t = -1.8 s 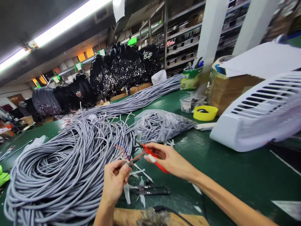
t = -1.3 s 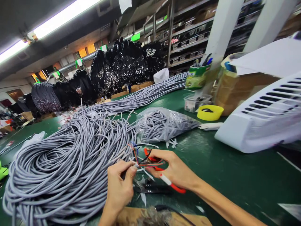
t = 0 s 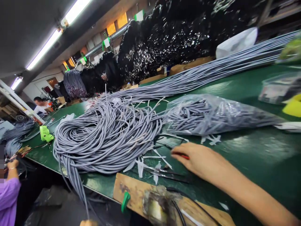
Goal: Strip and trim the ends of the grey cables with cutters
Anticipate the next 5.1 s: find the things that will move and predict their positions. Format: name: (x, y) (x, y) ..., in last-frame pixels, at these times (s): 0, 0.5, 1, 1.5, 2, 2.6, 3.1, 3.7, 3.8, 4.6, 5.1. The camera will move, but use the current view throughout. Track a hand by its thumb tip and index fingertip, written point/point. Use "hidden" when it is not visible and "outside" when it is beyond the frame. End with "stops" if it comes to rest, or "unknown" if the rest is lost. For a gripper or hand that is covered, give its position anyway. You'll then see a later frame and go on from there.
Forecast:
red-handled scissors: (181, 155) (178, 150) (196, 158) stops
grey cable: hidden (127, 150) (123, 133) (127, 140) (125, 142) (123, 141) (125, 144) (123, 142) (124, 142) (125, 145) (121, 140)
right hand: (175, 156)/(173, 162) (177, 150)/(174, 155) (174, 160)/(166, 163) (137, 136)/(139, 139) (122, 133)/(129, 142) (127, 142)/(127, 149) (126, 144)/(128, 156) (128, 145)/(128, 153) (128, 145)/(128, 152) (126, 146)/(125, 152) (127, 146)/(127, 154)

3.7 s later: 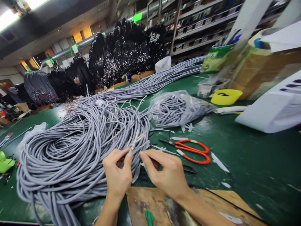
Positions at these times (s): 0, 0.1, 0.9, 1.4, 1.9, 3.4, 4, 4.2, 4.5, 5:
grey cable: (131, 150) (132, 150) (135, 154) (127, 148) (133, 150) (129, 148) (134, 150) (136, 148) (138, 149) (135, 151)
left hand: (130, 153)/(135, 151) (130, 153)/(135, 152) (131, 155)/(137, 154) (126, 150)/(129, 148) (131, 153)/(134, 151) (124, 149)/(131, 152) (131, 152)/(136, 151) (132, 153)/(135, 146) (136, 156)/(140, 151) (131, 153)/(136, 151)

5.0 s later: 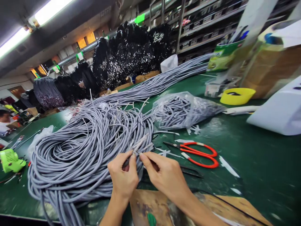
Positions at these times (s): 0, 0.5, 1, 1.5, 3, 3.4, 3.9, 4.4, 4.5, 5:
grey cable: (135, 153) (136, 153) (129, 149) (136, 152) (131, 154) (132, 154) (133, 152) (127, 150) (130, 152) (131, 152)
left hand: (131, 155)/(136, 153) (133, 157)/(138, 154) (127, 151)/(132, 151) (133, 156)/(138, 154) (130, 151)/(126, 167) (133, 153)/(128, 167) (134, 154)/(135, 159) (127, 148)/(129, 155) (131, 151)/(132, 157) (130, 153)/(131, 153)
right hand: (141, 154)/(140, 164) (144, 153)/(142, 163) (143, 156)/(142, 169) (140, 154)/(142, 168) (137, 154)/(136, 163) (137, 154)/(136, 163) (139, 152)/(137, 162) (143, 148)/(141, 159) (142, 146)/(140, 151) (140, 182)/(141, 190)

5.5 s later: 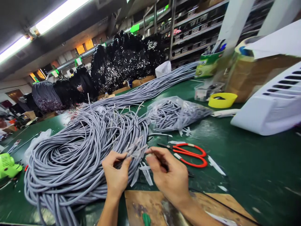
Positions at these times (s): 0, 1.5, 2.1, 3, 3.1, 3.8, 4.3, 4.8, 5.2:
left hand: (128, 156)/(128, 158) (127, 156)/(127, 159) (128, 156)/(130, 160) (126, 160)/(132, 160) (126, 160)/(132, 157) (127, 160)/(135, 161) (124, 157)/(129, 152) (122, 154)/(125, 164) (121, 154)/(124, 165)
right hand: (142, 152)/(141, 150) (136, 156)/(133, 166) (136, 156)/(136, 169) (133, 155)/(132, 163) (133, 153)/(134, 162) (134, 157)/(132, 165) (145, 151)/(141, 159) (133, 153)/(131, 162) (133, 154)/(131, 165)

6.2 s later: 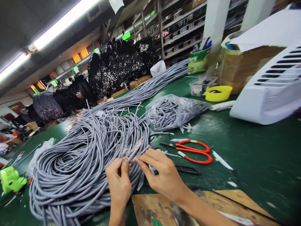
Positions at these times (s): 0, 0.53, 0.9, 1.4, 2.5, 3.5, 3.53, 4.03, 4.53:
grey cable: (130, 161) (132, 161) (130, 161) (125, 159) (135, 162) (129, 161) (129, 161) (124, 163) (121, 169)
left hand: (126, 159)/(131, 170) (129, 159)/(134, 168) (129, 160)/(131, 164) (124, 158)/(126, 160) (135, 160)/(137, 163) (128, 157)/(130, 164) (128, 157)/(130, 164) (124, 160)/(129, 170) (120, 163)/(118, 174)
right hand: (138, 158)/(136, 164) (140, 162)/(135, 168) (139, 164)/(133, 170) (140, 160)/(137, 165) (141, 166)/(137, 174) (134, 168)/(131, 174) (134, 169)/(131, 175) (134, 160)/(133, 168) (128, 182)/(129, 191)

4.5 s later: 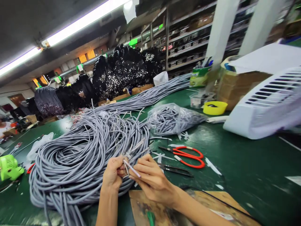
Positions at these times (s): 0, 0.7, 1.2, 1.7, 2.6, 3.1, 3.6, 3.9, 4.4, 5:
grey cable: (125, 162) (141, 163) (147, 159) (135, 152) (136, 154) (137, 154) (136, 154) (127, 152) (135, 153) (135, 154)
left hand: (126, 156)/(121, 168) (154, 168)/(150, 177) unknown
right hand: (132, 174)/(132, 182) (138, 146)/(140, 150) (148, 148)/(144, 152) (140, 146)/(137, 141) (143, 149)/(143, 154) (147, 147)/(147, 151) (136, 151)/(138, 158) (140, 143)/(144, 147) (145, 147)/(143, 150) (156, 143)/(154, 150)

